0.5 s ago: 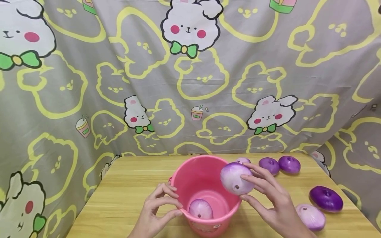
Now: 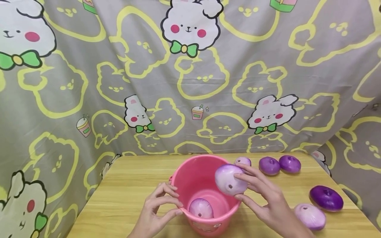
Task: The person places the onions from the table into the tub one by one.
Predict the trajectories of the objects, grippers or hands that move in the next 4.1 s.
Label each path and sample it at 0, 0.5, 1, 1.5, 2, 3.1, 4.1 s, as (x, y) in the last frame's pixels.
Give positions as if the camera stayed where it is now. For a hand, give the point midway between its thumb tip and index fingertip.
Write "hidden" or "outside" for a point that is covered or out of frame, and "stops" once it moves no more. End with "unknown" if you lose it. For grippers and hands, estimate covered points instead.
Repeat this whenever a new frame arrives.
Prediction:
purple and white onion: (231, 180) (225, 183) (220, 203) (212, 197) stops
right hand: (238, 188) (230, 191) (230, 198) (239, 193) (249, 195) (267, 194) (282, 199)

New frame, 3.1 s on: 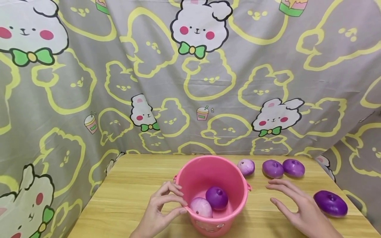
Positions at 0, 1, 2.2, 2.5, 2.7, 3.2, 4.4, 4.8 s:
purple and white onion: (316, 221) (316, 221) (311, 221) (311, 222) (311, 222) (311, 222) (303, 211) (299, 205)
right hand: (271, 196) (286, 202) (299, 218) (301, 220) (303, 223) (303, 223) (296, 216) (294, 212)

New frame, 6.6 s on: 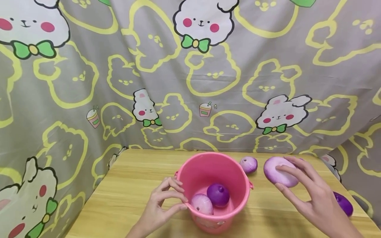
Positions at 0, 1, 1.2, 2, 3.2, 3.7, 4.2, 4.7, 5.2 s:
purple and white onion: (281, 172) (284, 160) (280, 161) (266, 164) (247, 167) (238, 167) (232, 175) (231, 180) (230, 183)
right hand: (280, 178) (282, 167) (279, 166) (268, 173) (248, 176) (239, 175) (233, 181) (232, 185) (231, 187)

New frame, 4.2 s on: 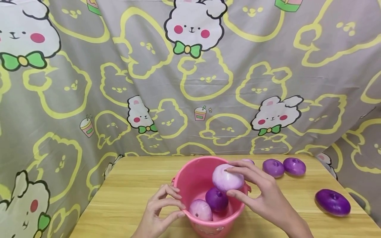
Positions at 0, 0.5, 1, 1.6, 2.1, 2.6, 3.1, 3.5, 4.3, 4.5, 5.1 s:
purple and white onion: (228, 178) (227, 183) (226, 187) (219, 211) stops
right hand: (229, 184) (228, 188) (227, 190) (227, 193) (233, 185) (244, 173) (249, 163) (248, 162) (244, 158) (242, 160) (243, 163)

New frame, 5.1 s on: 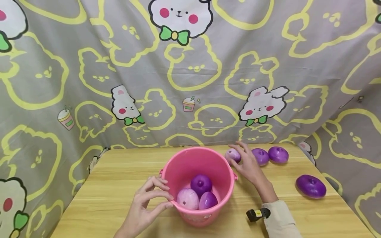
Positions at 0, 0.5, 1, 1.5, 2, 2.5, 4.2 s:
small purple and white onion: (233, 156) (232, 156) (233, 156) (233, 156) (233, 156) (234, 157) (239, 151)

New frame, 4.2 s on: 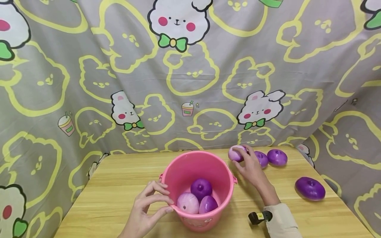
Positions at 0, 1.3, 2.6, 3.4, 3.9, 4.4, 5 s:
small purple and white onion: (238, 153) (241, 150) (244, 146) (244, 144) (245, 143) stops
right hand: (235, 156) (239, 153) (244, 149) (244, 149) (245, 147) stops

